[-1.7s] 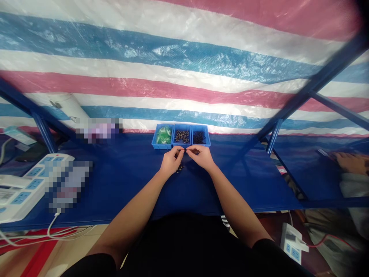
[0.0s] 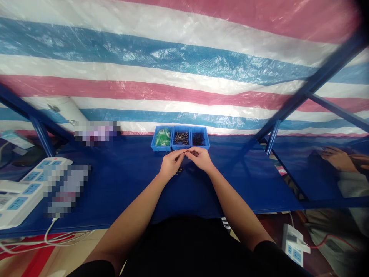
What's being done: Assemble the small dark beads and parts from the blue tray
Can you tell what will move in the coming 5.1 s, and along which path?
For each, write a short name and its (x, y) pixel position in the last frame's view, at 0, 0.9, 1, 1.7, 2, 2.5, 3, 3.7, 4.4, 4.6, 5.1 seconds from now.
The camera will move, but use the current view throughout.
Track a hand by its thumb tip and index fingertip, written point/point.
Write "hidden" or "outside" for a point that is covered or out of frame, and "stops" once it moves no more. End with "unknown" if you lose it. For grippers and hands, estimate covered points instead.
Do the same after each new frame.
left hand: (184, 155)/(187, 150) (183, 153)/(182, 149) (182, 153)/(182, 149) (179, 151)/(179, 149) (178, 151)/(178, 150) (184, 156)/(185, 152) stops
right hand: (186, 153)/(186, 153) (188, 152)/(187, 151) (188, 153)/(186, 151) (183, 161)/(184, 162) (180, 174)/(183, 170) (187, 153)/(185, 151) stops

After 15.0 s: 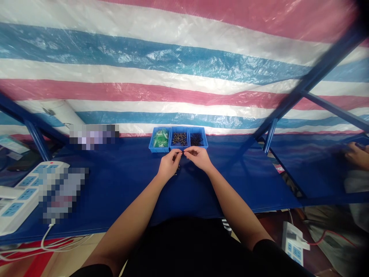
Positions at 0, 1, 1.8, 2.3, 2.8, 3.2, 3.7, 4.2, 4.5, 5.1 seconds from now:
right hand: (186, 154)/(184, 151) (186, 153)/(185, 151) (186, 153)/(185, 151) (185, 154)/(184, 151) (185, 154)/(184, 154) (187, 152)/(185, 152) (186, 153)/(186, 151) (186, 153)/(185, 150) (187, 152)/(186, 150) (193, 146)/(192, 144)

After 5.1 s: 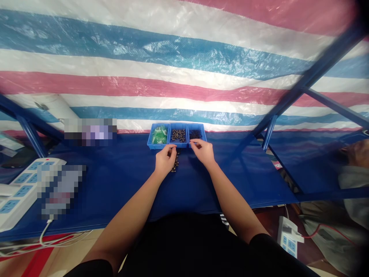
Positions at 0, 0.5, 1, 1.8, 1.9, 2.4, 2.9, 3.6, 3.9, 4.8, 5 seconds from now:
right hand: (192, 144)/(191, 142) (184, 153)/(183, 151) (186, 155)/(183, 152) (187, 157)/(185, 156) (186, 155)/(185, 154) (182, 153)/(182, 150) (183, 150)/(183, 146) stops

